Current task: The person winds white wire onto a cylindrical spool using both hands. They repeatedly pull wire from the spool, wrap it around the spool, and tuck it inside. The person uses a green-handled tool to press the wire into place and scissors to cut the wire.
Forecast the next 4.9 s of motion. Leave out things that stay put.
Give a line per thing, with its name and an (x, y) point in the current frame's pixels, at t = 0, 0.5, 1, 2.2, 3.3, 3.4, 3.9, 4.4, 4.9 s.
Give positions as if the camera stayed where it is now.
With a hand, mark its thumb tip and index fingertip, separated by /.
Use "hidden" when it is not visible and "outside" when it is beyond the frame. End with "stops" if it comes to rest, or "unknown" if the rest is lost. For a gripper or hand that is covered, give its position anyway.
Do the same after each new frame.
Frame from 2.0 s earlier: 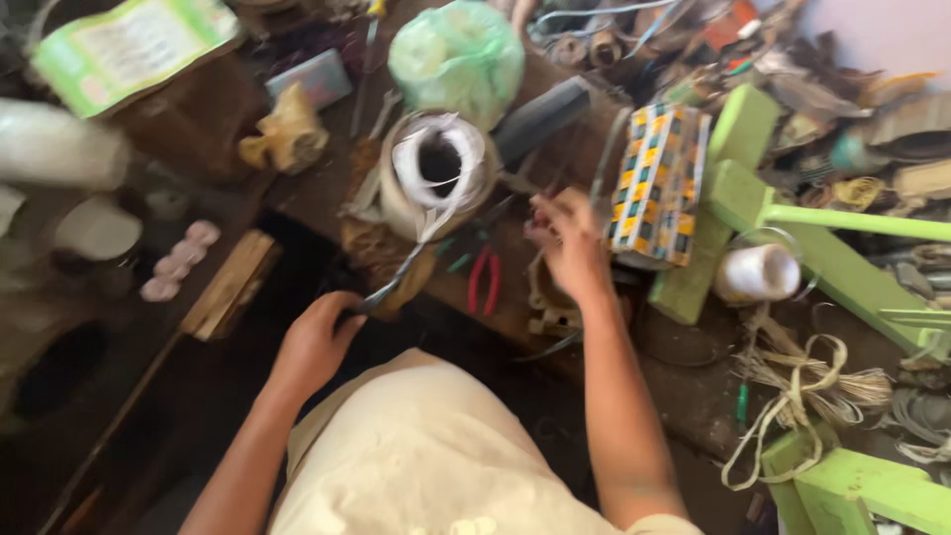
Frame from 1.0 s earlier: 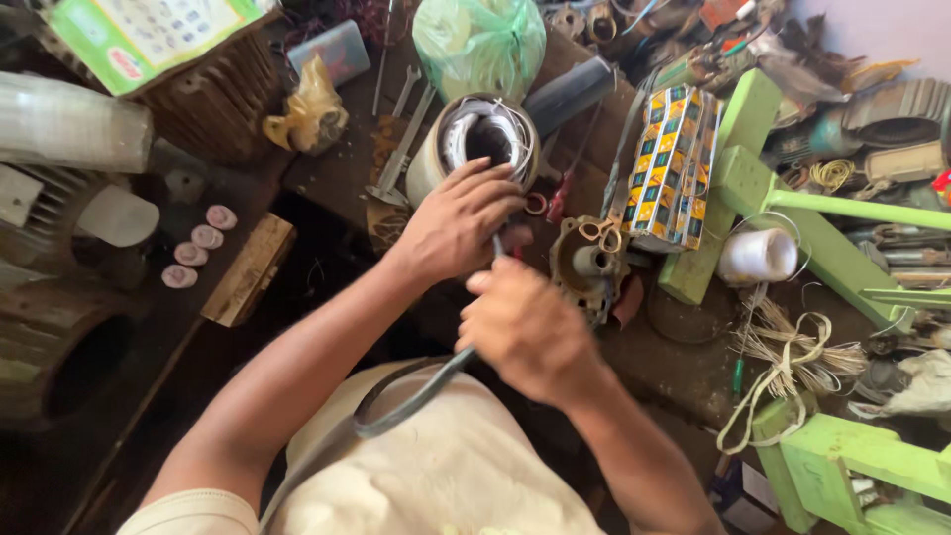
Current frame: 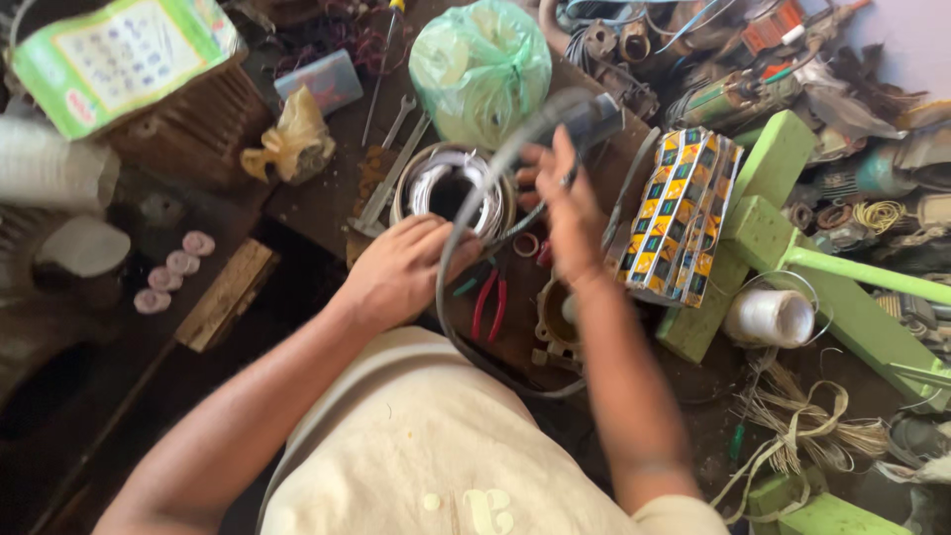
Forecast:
cylindrical motor stator with white windings: (453, 196) (448, 206) (446, 215) (444, 199) (477, 193) (471, 180) (463, 195) (456, 218) (440, 203)
black power cable: (538, 119) (432, 82) (449, 100) (362, 198) (446, 101) (441, 104) (445, 123) (465, 150) (477, 161)
left hand: (463, 266)/(479, 247) (451, 264)/(473, 242) (400, 69)/(412, 66) (469, 262)/(468, 228) (473, 216)/(482, 196) (456, 205)/(462, 191) (422, 230)/(424, 225) (424, 262)/(437, 237) (413, 241)/(429, 239)
right hand: (552, 161)/(558, 122) (471, 156)/(496, 102) (471, 155)/(478, 108) (475, 145)/(456, 123) (454, 255)/(472, 212) (434, 251)/(453, 210) (446, 266)/(457, 218) (468, 261)/(462, 248) (435, 267)/(447, 233)

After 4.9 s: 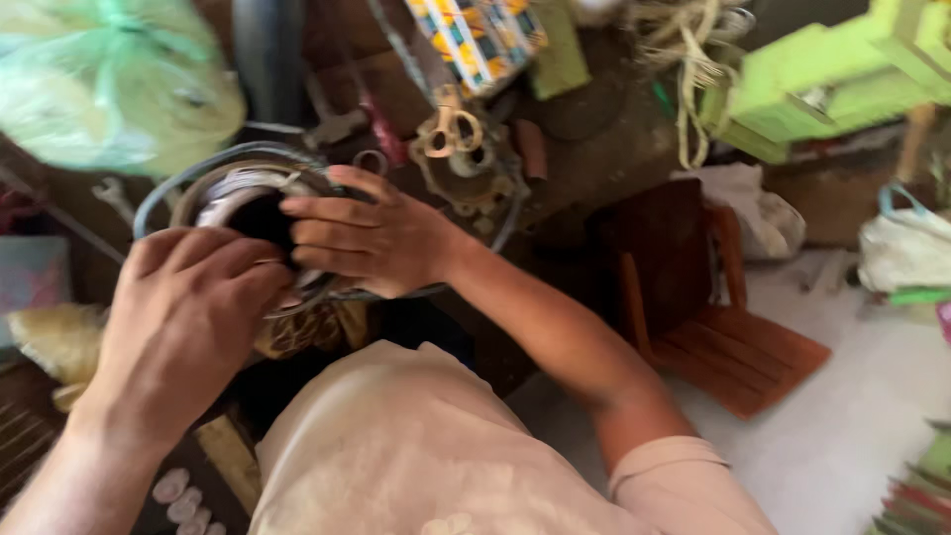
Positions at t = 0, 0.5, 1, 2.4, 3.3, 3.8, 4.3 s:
cylindrical motor stator with white windings: (253, 230) (250, 227) (250, 227) (246, 218) (224, 212) (237, 210) (237, 210)
black power cable: (223, 153) (147, 176) stops
spool of white binding string: (597, 9) (597, 9) outside outside stops
white binding string: hidden hidden hidden (382, 113) (283, 93) stops
left hand: (279, 301)/(288, 281) (209, 326)/(218, 320) (391, 311)/(392, 297) (264, 307)/(250, 273) (270, 311)/(241, 266) (263, 316)/(249, 270) (260, 315)/(246, 268)
right hand: (326, 275)/(294, 248) (524, 23)/outside outside (318, 211)/(297, 209) (287, 210)/(245, 199) (312, 218)/(277, 216) (314, 216)/(279, 213)

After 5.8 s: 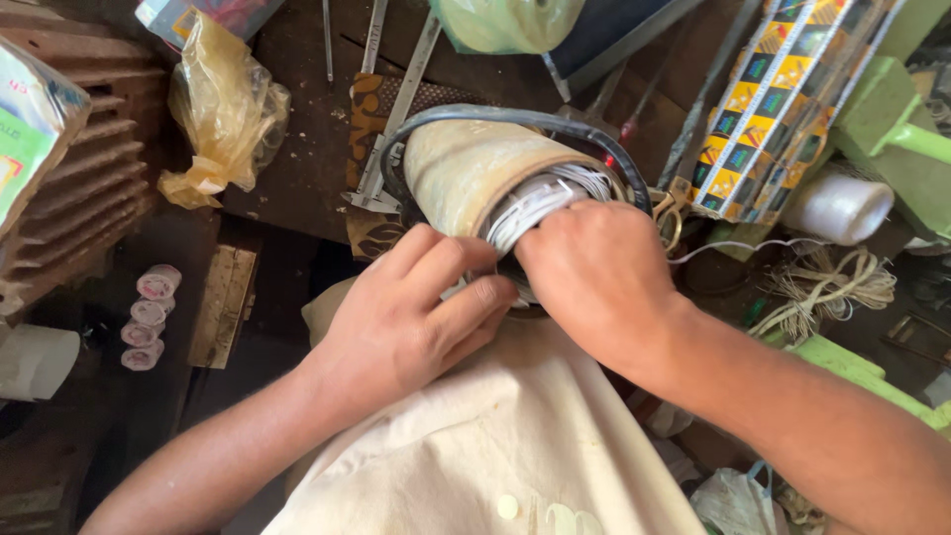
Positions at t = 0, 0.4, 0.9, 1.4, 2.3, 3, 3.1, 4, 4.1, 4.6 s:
cylindrical motor stator with white windings: (508, 190) (504, 185) (498, 183) (499, 188) (497, 184) (495, 182) (494, 179) (499, 194) (506, 211) (527, 237)
white binding string: (721, 245) (719, 263) (725, 272) (754, 287) (748, 278) hidden hidden (768, 290) (542, 273) (713, 339)
left hand: (495, 311)/(507, 288) (492, 312)/(506, 292) (490, 312)/(502, 296) (488, 311)/(501, 297) (487, 312)/(501, 294) (482, 321)/(507, 286) (481, 313)/(502, 281) (478, 315)/(503, 289) (475, 319)/(509, 284) (521, 368)/(524, 351)
right hand: (550, 257)/(554, 258) (545, 246)/(552, 247) (542, 230)/(549, 232) (554, 240)/(545, 243) (543, 227)/(544, 227) (545, 232)/(540, 239) (537, 226)/(534, 232) (547, 256)/(543, 252) (611, 302)/(605, 296) (594, 323)/(606, 310)

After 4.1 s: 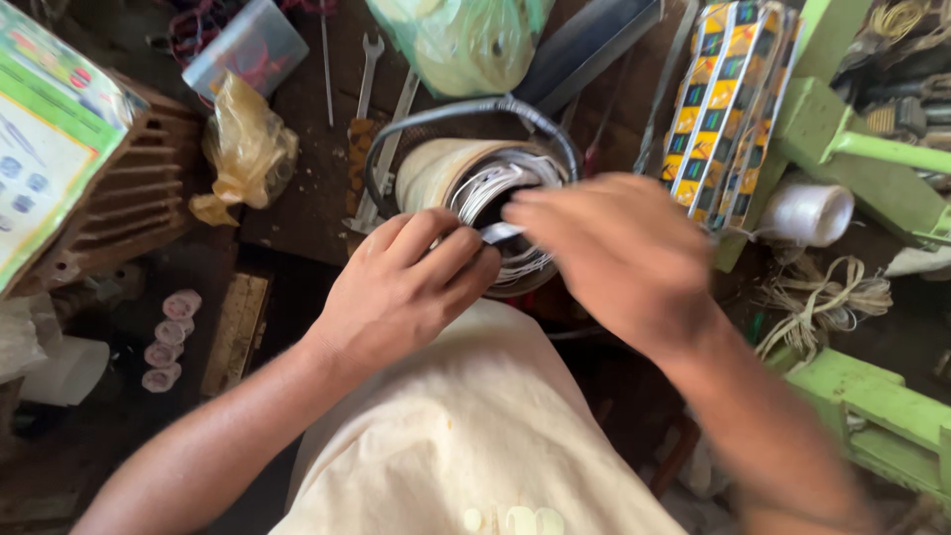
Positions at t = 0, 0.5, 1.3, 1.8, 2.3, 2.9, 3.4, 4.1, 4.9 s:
cylindrical motor stator with white windings: (478, 201) (498, 221) (498, 221) (498, 221) (498, 221) (486, 211) (479, 200) (474, 200) (471, 200)
green-handled screwdriver: hidden (765, 329) (765, 329) (777, 330) (774, 344) (764, 385) (723, 381) (541, 342) (662, 432)
white binding string: (505, 232) (675, 297) (588, 343) (574, 323) (638, 361) (631, 274) (639, 234) (626, 238) (629, 246)
left hand: (458, 291)/(484, 256) (502, 332)/(500, 309) (357, 341)/(367, 369) (390, 337)/(397, 348) (457, 346)/(451, 342) (476, 304)/(482, 241) (470, 299)/(484, 246) stops
right hand: (557, 237)/(550, 230) (573, 305)/(582, 293) (640, 360)/(672, 350) (762, 327)/(787, 328) (875, 388)/(897, 376) (869, 465)/(823, 406) (780, 427)/(757, 389) (661, 452)/(644, 471) (585, 467)/(552, 421)

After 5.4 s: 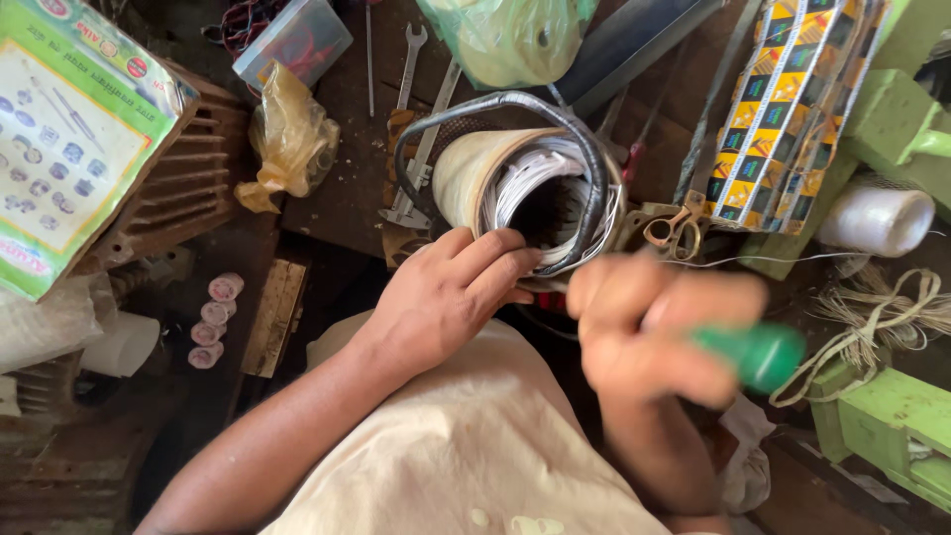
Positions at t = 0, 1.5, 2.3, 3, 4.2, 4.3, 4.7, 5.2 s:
cylindrical motor stator with white windings: (529, 201) (538, 216) (581, 274) (574, 257) (523, 180) (524, 173) (520, 155) (520, 156)
black power cable: (513, 98) (513, 98) (513, 98) (515, 75) (526, 120) stops
green-handled screwdriver: (713, 345) (673, 456) (669, 161) stops
white binding string: (721, 262) (711, 268) (649, 377) hidden (552, 218) (698, 190) (555, 270) (553, 272)
left hand: (521, 302)/(537, 257) (524, 309)/(538, 270) (578, 390)/(614, 340) (533, 288)/(568, 260) (513, 282)/(517, 246) (514, 284)/(515, 240) (515, 298)/(514, 253) (514, 302)/(514, 256)
right hand: (702, 356)/(668, 300) (705, 526)/(658, 434) (645, 329)/(658, 305) (549, 136)/(546, 98) (592, 218)/(581, 194) (590, 219)/(580, 195) (591, 236)/(566, 206) (593, 250)/(564, 217)

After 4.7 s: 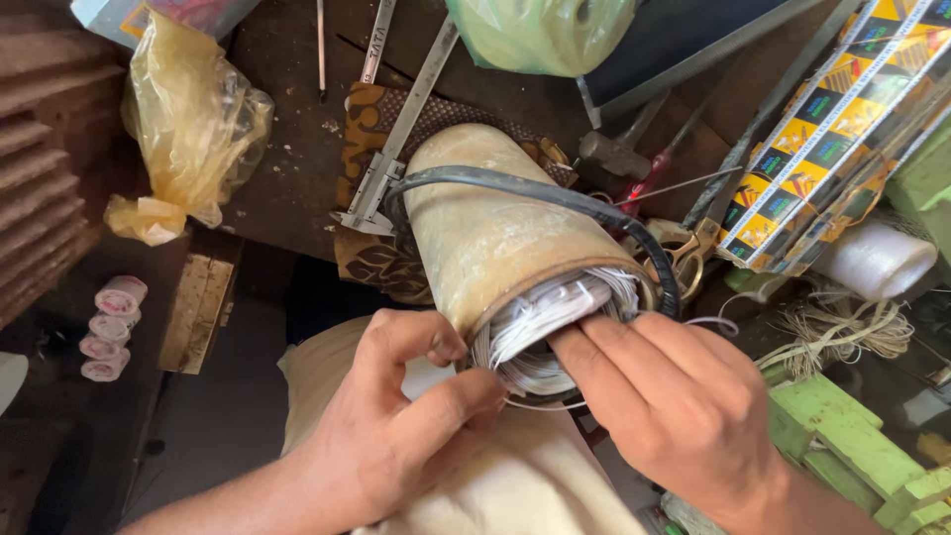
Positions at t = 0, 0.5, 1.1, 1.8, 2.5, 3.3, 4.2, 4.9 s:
cylindrical motor stator with white windings: (523, 260) (522, 248) (515, 257) (514, 293) (508, 293) (505, 307) (523, 319) (537, 314)
white binding string: (542, 407) (540, 403) (538, 409) (728, 385) (746, 413) (524, 382) (820, 451) (833, 440)
left hand: (487, 413)/(495, 386) (485, 417)/(494, 382) (485, 409)/(493, 384) (484, 402)/(494, 377) (488, 400)/(493, 388) (486, 407)/(498, 401) (481, 444)/(506, 423) (507, 426)/(485, 447)
right hand: (594, 363)/(571, 322) (593, 374)/(565, 326) (583, 367)/(573, 351) (552, 359)/(555, 346) (547, 307)/(549, 303) (550, 313)/(543, 311) (534, 313)/(528, 305) (528, 322)/(530, 314)

